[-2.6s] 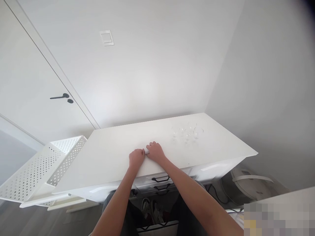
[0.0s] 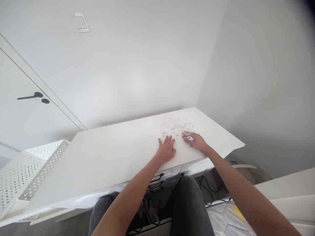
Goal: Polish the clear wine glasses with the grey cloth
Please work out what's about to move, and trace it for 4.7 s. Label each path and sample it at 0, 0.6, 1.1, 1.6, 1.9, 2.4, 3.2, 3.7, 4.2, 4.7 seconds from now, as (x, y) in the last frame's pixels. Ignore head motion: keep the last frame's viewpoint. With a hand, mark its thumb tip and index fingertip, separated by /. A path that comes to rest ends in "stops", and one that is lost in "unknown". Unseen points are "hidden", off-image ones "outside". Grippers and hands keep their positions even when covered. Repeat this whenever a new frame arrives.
grey cloth: (190, 138) (188, 139) (179, 143) (180, 143) (180, 142) (180, 141) (179, 142) (174, 144) (157, 150) (130, 157)
clear wine glass: (188, 130) (187, 131) (177, 135) (177, 134) (177, 134) (177, 134) (177, 134) (172, 136) (153, 141) (124, 148)
clear wine glass: (164, 130) (162, 131) (155, 135) (154, 135) (154, 135) (154, 135) (152, 136) (145, 138) (124, 144) (94, 154)
clear wine glass: (178, 132) (176, 132) (167, 136) (168, 136) (168, 136) (168, 136) (167, 136) (159, 138) (138, 142) (109, 148)
clear wine glass: (182, 123) (180, 124) (172, 126) (173, 125) (173, 125) (173, 125) (172, 125) (166, 128) (148, 133) (121, 140)
clear wine glass: (172, 125) (171, 126) (164, 128) (164, 129) (164, 129) (163, 129) (162, 129) (154, 131) (134, 136) (105, 144)
left hand: (173, 149)/(175, 142) (173, 149)/(174, 141) (166, 153)/(168, 145) (165, 153)/(167, 146) (165, 153)/(167, 146) (165, 153)/(169, 148) (166, 153)/(168, 144) (160, 155)/(161, 145) (141, 160)/(142, 149) (115, 165)/(116, 155)
right hand: (185, 139)/(183, 137) (184, 140)/(182, 139) (175, 144)/(173, 142) (175, 143)/(173, 142) (175, 142)/(173, 141) (175, 142)/(174, 139) (175, 142)/(172, 140) (170, 145)/(168, 143) (153, 150)/(151, 148) (127, 158)/(126, 157)

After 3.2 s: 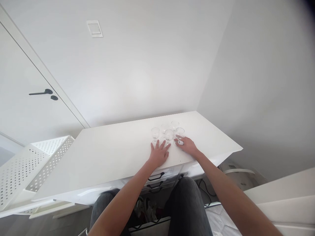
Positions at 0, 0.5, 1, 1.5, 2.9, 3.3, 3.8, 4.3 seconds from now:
grey cloth: (181, 142) (176, 144) (159, 149) (134, 154) (126, 154) (144, 145) (149, 138) (148, 139)
clear wine glass: (180, 134) (174, 136) (157, 140) (131, 144) (127, 149) (140, 148) (144, 138) (143, 140)
clear wine glass: (156, 135) (149, 137) (129, 141) (100, 149) (92, 154) stops
clear wine glass: (169, 136) (162, 137) (142, 141) (115, 144) (103, 150) stops
clear wine glass: (175, 127) (169, 128) (152, 133) (126, 138) (113, 141) stops
clear wine glass: (165, 129) (158, 131) (139, 134) (112, 140) (100, 145) stops
left hand: (168, 152)/(170, 144) (163, 154)/(164, 145) (144, 157)/(146, 148) (119, 160)/(120, 151) (112, 159)/(118, 152) (136, 143)/(142, 144) (134, 138)/(137, 138) (135, 140)/(134, 136)
right hand: (176, 142)/(174, 141) (172, 145)/(170, 143) (156, 149)/(153, 147) (131, 155)/(130, 154) (120, 156)/(120, 157) (143, 144)/(142, 139) (155, 133)/(150, 130) (154, 132)/(151, 130)

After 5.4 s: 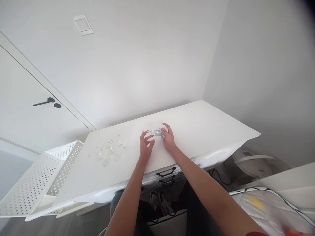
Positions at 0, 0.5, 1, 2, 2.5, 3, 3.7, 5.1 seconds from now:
grey cloth: (159, 134) (153, 138) (156, 137) (158, 138) (160, 136) (158, 138) stops
clear wine glass: (155, 133) (149, 139) (152, 139) (153, 139) stops
right hand: (162, 128)/(162, 124) (156, 135)/(152, 129) (158, 133)/(154, 129) (161, 134)/(157, 131) (162, 130)/(158, 130) (160, 131)/(157, 133) (158, 133)/(156, 135) (158, 133)/(156, 133)

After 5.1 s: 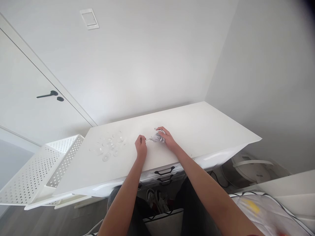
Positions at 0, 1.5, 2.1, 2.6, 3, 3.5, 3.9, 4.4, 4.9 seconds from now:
grey cloth: (158, 138) (158, 137) (158, 138) (161, 134) (166, 131) (168, 128) (160, 131) stops
clear wine glass: (155, 138) (154, 138) (153, 139) (157, 135) (161, 133) (158, 131) (153, 129) (157, 132) (158, 134)
left hand: (144, 137)/(145, 142) (142, 137)/(143, 143) (141, 138)/(143, 143) (148, 137)/(148, 143) (156, 140)/(154, 141) (151, 138)/(152, 138) (147, 137)/(148, 139) (152, 138)/(152, 141) (155, 140)/(155, 144)
right hand: (159, 132)/(157, 132) (160, 131)/(157, 130) (159, 131)/(156, 130) (165, 127)/(164, 125) (169, 125)/(170, 124) (170, 127)/(172, 124) (164, 128)/(163, 128) (167, 126)/(167, 130) (169, 124)/(161, 128)

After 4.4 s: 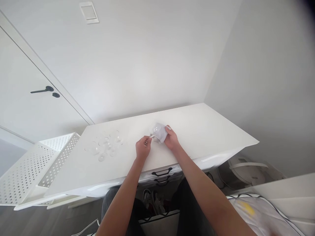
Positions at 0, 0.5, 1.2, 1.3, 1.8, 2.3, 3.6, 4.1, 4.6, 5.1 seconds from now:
grey cloth: (160, 132) (160, 133) (158, 129) (160, 129) (164, 130) (160, 132) (154, 132) (148, 134) (156, 144) (146, 149)
clear wine glass: (157, 132) (158, 134) (155, 131) (155, 130) (161, 135) (158, 135) (152, 134) (147, 130) (149, 135) (143, 141)
left hand: (151, 139)/(151, 141) (154, 140)/(154, 145) (151, 138)/(149, 145) (151, 139)/(149, 145) (153, 143)/(152, 147) (150, 139)/(149, 147) (149, 137)/(150, 145) (146, 135)/(147, 137) (143, 136)/(144, 131) (144, 136)/(144, 135)
right hand: (167, 127)/(167, 130) (169, 125)/(160, 128) (162, 130)/(160, 123) (161, 131)/(159, 123) (155, 135)/(152, 136) (165, 126)/(161, 126) (149, 133)/(151, 124) (149, 135)/(147, 129) (153, 144)/(153, 144) (145, 151)/(146, 151)

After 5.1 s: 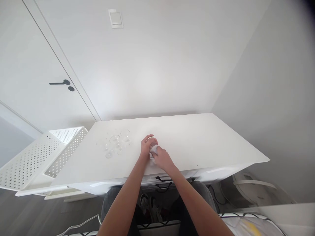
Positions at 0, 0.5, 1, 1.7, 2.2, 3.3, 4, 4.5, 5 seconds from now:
grey cloth: (154, 151) (154, 158) (150, 159) (147, 160) (172, 148) hidden (156, 146) (157, 152) (156, 149)
clear wine glass: (152, 143) (149, 145) (148, 146) (145, 147) (146, 142) stops
left hand: (154, 138)/(154, 137) (149, 138)/(152, 136) (148, 139)/(150, 135) (144, 139)/(146, 135) (140, 135)/(140, 134) (144, 138)/(140, 135) stops
right hand: (153, 153)/(155, 153) (149, 152)/(151, 157) (149, 154)/(150, 158) (146, 156)/(148, 159) (171, 143)/(169, 146) unknown

